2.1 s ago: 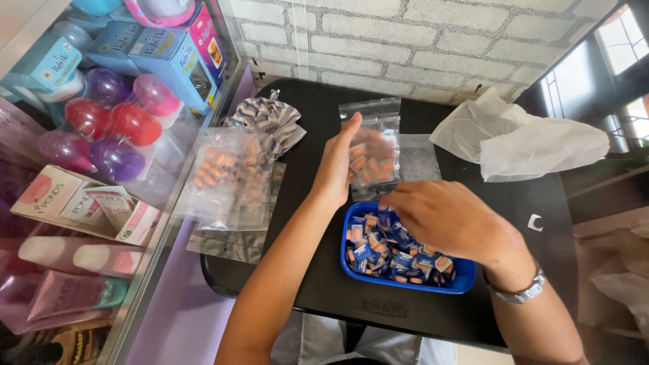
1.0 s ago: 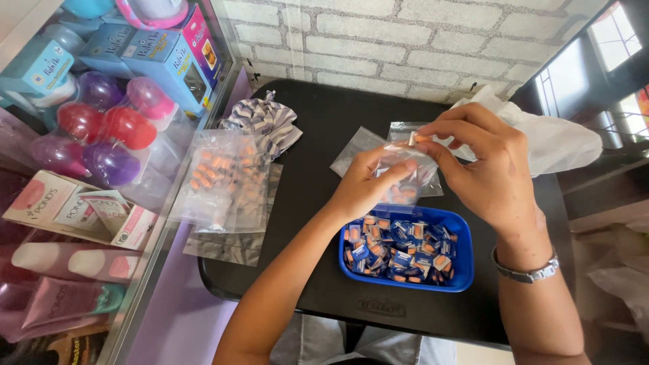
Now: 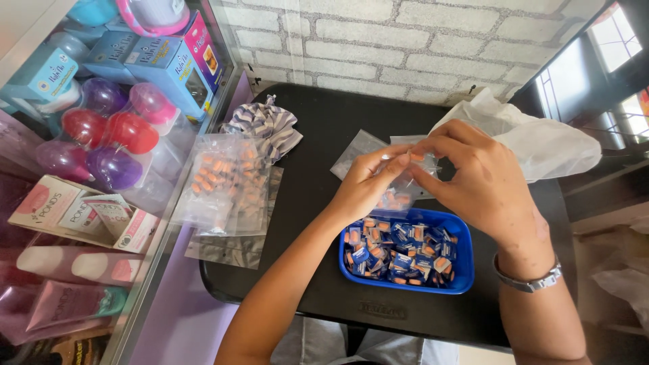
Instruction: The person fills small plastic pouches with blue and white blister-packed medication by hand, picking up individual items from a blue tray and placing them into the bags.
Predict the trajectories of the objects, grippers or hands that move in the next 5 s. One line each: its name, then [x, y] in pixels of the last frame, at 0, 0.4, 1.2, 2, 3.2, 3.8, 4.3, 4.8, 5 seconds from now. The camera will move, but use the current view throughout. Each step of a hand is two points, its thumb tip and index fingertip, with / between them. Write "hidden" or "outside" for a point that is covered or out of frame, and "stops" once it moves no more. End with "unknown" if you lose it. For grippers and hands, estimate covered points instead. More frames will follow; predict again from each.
clear pouch filled with orange pills: [398, 182] [399, 182] [399, 183] [392, 181] [395, 172] [371, 139] [389, 152] [385, 181] [382, 179]
left hand: [405, 161]/[420, 151] [402, 156]/[423, 148] [397, 159]/[418, 145] [388, 148]/[404, 149] [375, 136]/[395, 137] [327, 117]/[345, 110] [363, 138]/[352, 114] [378, 158]/[384, 149] [374, 156]/[382, 148]
right hand: [414, 171]/[420, 151] [418, 165]/[423, 153] [429, 154]/[426, 146] [417, 150]/[419, 138] [414, 140]/[415, 134] [400, 168]/[389, 142] [428, 133]/[421, 122] [406, 152]/[400, 136] [403, 147]/[398, 138]

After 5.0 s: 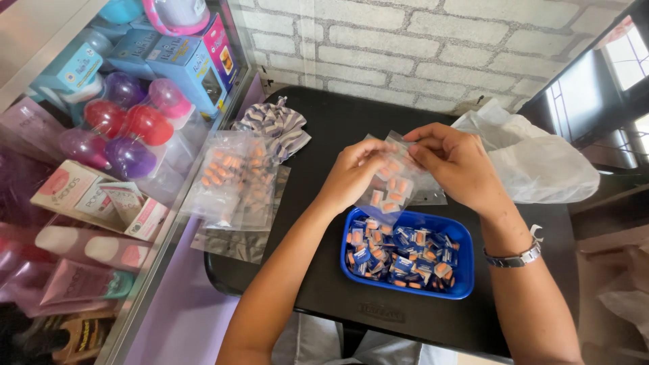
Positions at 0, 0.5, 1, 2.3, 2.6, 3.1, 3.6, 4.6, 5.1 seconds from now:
clear pouch filled with orange pills: [391, 180] [287, 160] [243, 174] [232, 171] stops
small clear plastic pouch: [366, 157] [366, 157] [366, 157] [389, 155] [394, 154] [391, 159] [384, 145] [406, 170] [408, 171]
left hand: [385, 157]/[394, 150] [285, 112]/[281, 121] [222, 120]/[208, 109] [392, 179]/[376, 148] [385, 177]/[382, 153] [384, 162]/[382, 137] [378, 147]/[375, 139] [404, 170]/[410, 152] [407, 168]/[414, 156]
right hand: [414, 149]/[410, 141] [415, 139]/[406, 133] [425, 149]/[420, 137] [456, 181]/[456, 176] [456, 177]/[457, 172] [431, 196]/[443, 172] [428, 184]/[430, 182] [421, 173]/[431, 149] [433, 166]/[431, 156]

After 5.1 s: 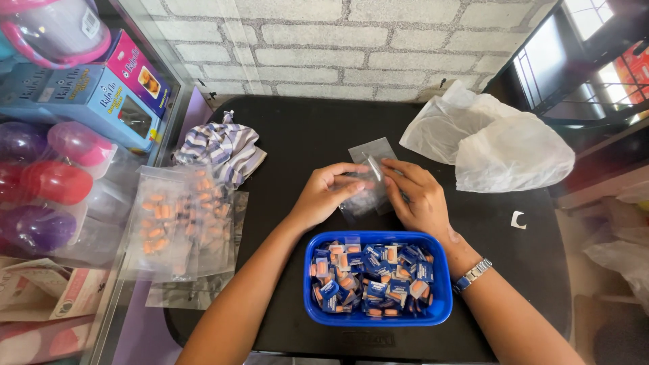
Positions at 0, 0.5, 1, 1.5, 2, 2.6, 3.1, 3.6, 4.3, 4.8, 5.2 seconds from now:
small clear plastic pouch: [363, 189] [365, 185] [372, 181] [367, 167] [362, 175] [386, 175] [386, 188] [383, 202] [368, 200] [383, 208] [379, 204]
white plastic bag: [489, 140] [489, 140] [489, 140] [489, 140] [489, 140] [489, 140] [489, 140] [489, 140] [489, 140] [489, 140] [514, 172]
left hand: [361, 186]/[367, 169] [355, 189]/[364, 171] [340, 183]/[352, 163] [320, 159]/[315, 138] [315, 164]/[315, 143] [319, 164]/[323, 153] [391, 249]/[382, 160] [386, 224]/[388, 170] [378, 229]/[390, 182] [368, 207]/[375, 188] [360, 201]/[365, 180]
right hand: [388, 183]/[383, 171] [393, 176]/[394, 170] [424, 160]/[420, 160] [429, 156]/[417, 159] [427, 169]/[418, 169] [428, 184]/[435, 176] [389, 220]/[403, 197] [398, 224]/[397, 214] [378, 235]/[373, 206] [425, 206]/[420, 192] [465, 175]/[489, 159]

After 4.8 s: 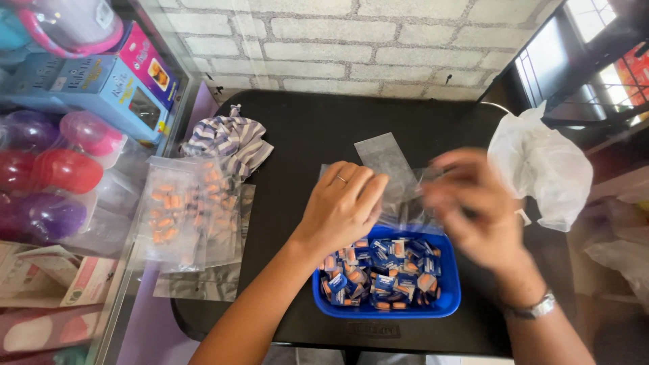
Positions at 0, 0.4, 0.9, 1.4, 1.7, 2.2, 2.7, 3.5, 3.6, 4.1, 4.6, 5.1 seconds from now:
clear pouch filled with orange pills: [170, 213] [170, 213] [170, 213] [170, 213] [170, 213] [170, 213] [170, 213] [170, 213] [170, 213] [170, 213] [170, 213] [174, 183]
small clear plastic pouch: [390, 199] [387, 194] [381, 197] [380, 186] [381, 180] [381, 182] [374, 170] [362, 169] [359, 166] [346, 189] [316, 183] [315, 177]
white plastic bag: [540, 167] [516, 167] [433, 147] [397, 97] [394, 95] [394, 98] [396, 103] stops
stack of filled pill pouches: [216, 209] [216, 209] [216, 209] [216, 209] [216, 209] [216, 209] [216, 209] [216, 209] [216, 209] [216, 209] [216, 209] [208, 227]
left hand: [375, 198]/[383, 178] [368, 191]/[373, 170] [366, 193]/[371, 170] [363, 192]/[363, 169] [362, 191]/[359, 169] [361, 189]/[358, 167] [355, 184]/[351, 163] [346, 173]/[341, 150] [347, 172]/[340, 154] [328, 198]/[326, 176] [315, 189]/[308, 172] [313, 184]/[306, 167]
right hand: [431, 197]/[427, 182] [469, 170]/[492, 154] [431, 168]/[432, 140] [420, 102]/[410, 92] [408, 105]/[410, 93] [408, 106]/[415, 92] [431, 125]/[437, 100] [376, 290]/[362, 251] [374, 286]/[361, 247] [356, 300]/[354, 251] [183, 348]/[159, 326] [168, 237]/[155, 225]

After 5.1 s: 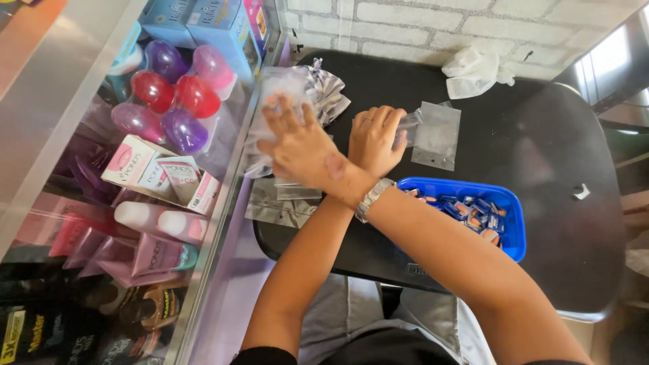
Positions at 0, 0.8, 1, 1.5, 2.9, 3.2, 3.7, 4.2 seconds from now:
clear pouch filled with orange pills: [276, 117] [288, 102] stops
small clear plastic pouch: [408, 126] [418, 127] [440, 131] [457, 141] [450, 148] [449, 148] [450, 141] [447, 151]
stack of filled pill pouches: [294, 162] [301, 147] stops
handful of blister-packed pills: hidden hidden hidden [466, 206] [480, 150] [482, 149] [494, 146] [479, 146]
left hand: [403, 133]/[403, 115] [410, 130]/[410, 111] [426, 130]/[430, 109] [452, 154]/[455, 120] [448, 158]/[453, 130] [452, 159]/[454, 130] [449, 152]/[447, 123] [452, 167]/[450, 135]
right hand: [274, 157]/[266, 145] [440, 191]/[433, 179] [446, 231]/[448, 193] [465, 210]/[460, 200] [469, 152]/[480, 142] [476, 148]/[479, 138] [504, 151]/[502, 136] [482, 145]/[480, 140]

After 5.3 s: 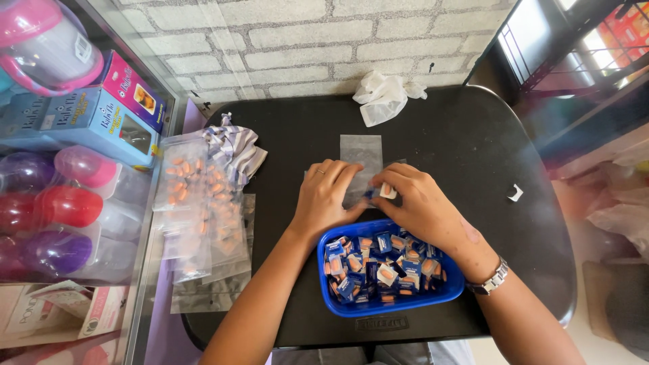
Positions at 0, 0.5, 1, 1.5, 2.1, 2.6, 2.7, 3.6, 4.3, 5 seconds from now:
small clear plastic pouch: [360, 187] [359, 190] [363, 188] [361, 189] [363, 193] [360, 192] [361, 192] [371, 172] [337, 156] [315, 155]
handful of blister-packed pills: [383, 191] [376, 196] [405, 182] [397, 182] [394, 188] [377, 196] [376, 191] [349, 189] [338, 174] [328, 172]
left hand: [362, 201]/[359, 168] [369, 201]/[365, 174] [372, 205]/[361, 166] [375, 207]/[363, 167] [377, 213]/[368, 168] [371, 214]/[365, 168] [371, 211]/[364, 168] [365, 183]/[358, 157] [323, 155]/[325, 155] [315, 145]/[325, 150]
right hand: [374, 201]/[373, 185] [370, 203]/[373, 195] [385, 184]/[392, 175] [390, 187]/[393, 173] [376, 190]/[379, 178] [388, 199]/[376, 182] [385, 195]/[378, 182] [405, 163]/[397, 151] [398, 199]/[395, 185] [388, 266]/[383, 257]

